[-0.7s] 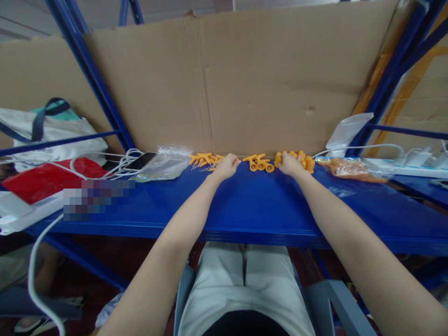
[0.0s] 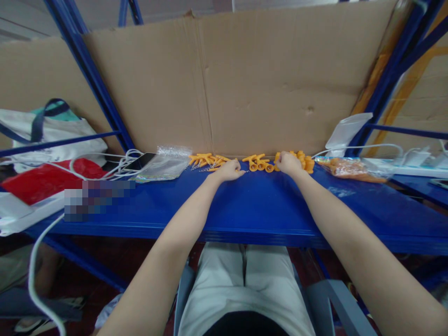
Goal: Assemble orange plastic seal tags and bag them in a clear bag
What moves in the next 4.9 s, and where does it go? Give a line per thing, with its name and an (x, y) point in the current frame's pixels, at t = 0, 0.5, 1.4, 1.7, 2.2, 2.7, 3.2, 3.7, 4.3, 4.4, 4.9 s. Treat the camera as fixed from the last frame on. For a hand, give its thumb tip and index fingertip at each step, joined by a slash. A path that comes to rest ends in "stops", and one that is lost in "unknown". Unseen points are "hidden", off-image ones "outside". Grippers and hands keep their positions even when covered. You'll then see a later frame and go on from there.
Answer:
orange bell-shaped seal cap: (278, 161) (278, 161) (278, 158) (266, 160) (261, 163) (257, 167) (253, 168) stops
left hand: (242, 172)/(237, 175) (239, 175)/(234, 175) (234, 174)/(235, 172) (234, 172)/(235, 168) stops
right hand: (280, 160)/(279, 158) (276, 167)/(279, 159) (277, 162)/(278, 156) (269, 164)/(263, 160) (267, 164)/(261, 162) (263, 166)/(254, 165) (257, 169)/(250, 164) (254, 167)/(254, 160) (253, 165)/(257, 167) (254, 168)/(257, 166) (256, 157)/(259, 172)

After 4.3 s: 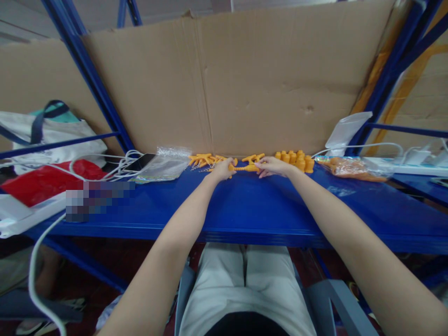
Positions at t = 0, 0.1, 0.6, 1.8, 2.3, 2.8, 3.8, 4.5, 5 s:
left hand: (234, 173)/(234, 166) (234, 173)/(234, 166) (235, 173)/(235, 166) (236, 173)/(235, 166) (235, 173)/(235, 166) (237, 172)/(237, 168) (241, 172)/(241, 166) stops
right hand: (253, 165)/(257, 167) (254, 168)/(257, 166) (255, 157)/(259, 172) (254, 161)/(256, 168) (252, 164)/(255, 172) (250, 159)/(255, 165) (255, 158)/(255, 169) (261, 158)/(259, 162) (262, 157)/(258, 166)

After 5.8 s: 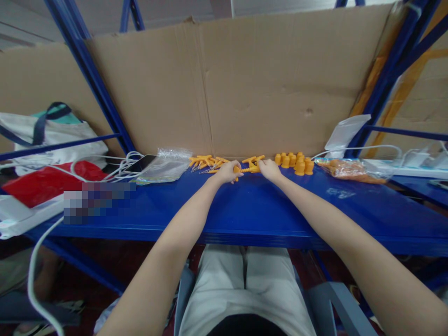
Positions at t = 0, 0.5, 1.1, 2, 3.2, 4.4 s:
orange T-handled screw stem: (242, 171) (242, 170) (243, 166) (246, 155) (247, 158) hidden
orange bell-shaped seal cap: (255, 169) (256, 168) (257, 166) (258, 158) hidden hidden
left hand: (242, 175)/(241, 170) (241, 173)/(241, 169) (241, 169)/(243, 165) (229, 171)/(226, 156) (233, 176)/(230, 159) (231, 174)/(229, 170)

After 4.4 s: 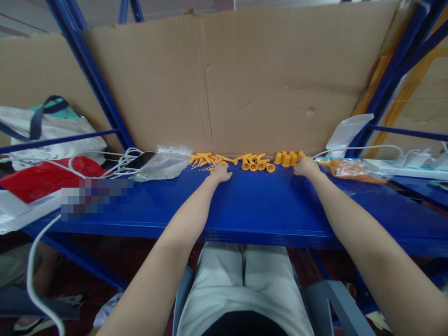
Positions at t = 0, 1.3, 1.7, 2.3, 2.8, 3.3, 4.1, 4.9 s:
orange bell-shaped seal cap: hidden (280, 166) (280, 166) (280, 166) (276, 164) (268, 167) (262, 167) (260, 166)
left hand: (231, 172)/(229, 168) (228, 149)/(231, 144) (231, 165)/(234, 166) (234, 182)/(238, 178) (234, 168)/(239, 165) (235, 167)/(238, 165) (240, 171)/(242, 164) (241, 172)/(242, 165)
right hand: (295, 167)/(295, 162) (279, 172)/(281, 170) (279, 171)/(280, 170) (278, 171)/(280, 170) (277, 168)/(271, 163) (267, 169)/(264, 166) (262, 171)/(259, 158) (260, 162)/(264, 164)

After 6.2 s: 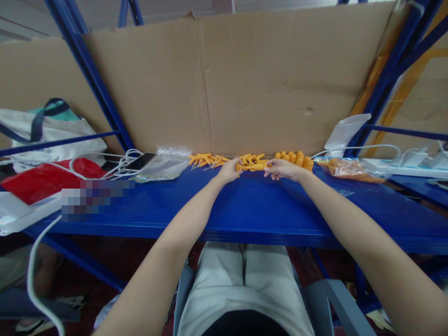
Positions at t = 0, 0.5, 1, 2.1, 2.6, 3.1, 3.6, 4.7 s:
orange T-handled screw stem: (243, 168) (242, 168) (242, 168) (243, 167) (244, 167) (261, 150) hidden (263, 159)
orange bell-shaped seal cap: (260, 167) (258, 168) (257, 168) (259, 167) (259, 168) (278, 153) (267, 165) (267, 167)
right hand: (259, 167)/(264, 168) (258, 160)/(266, 170) (255, 168)/(259, 169) (257, 162)/(263, 170) (258, 161)/(265, 171) (270, 153)/(275, 151) (263, 167)/(266, 162) (270, 168)/(267, 163)

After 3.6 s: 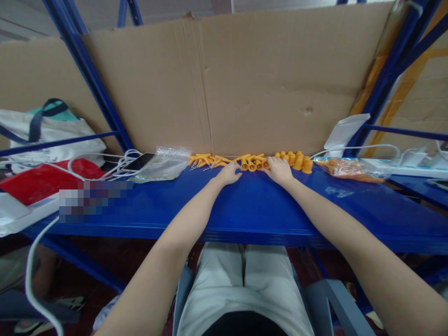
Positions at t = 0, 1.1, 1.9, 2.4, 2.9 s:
left hand: (240, 174)/(242, 172) (237, 171)/(240, 171) (184, 172)/(175, 169) unknown

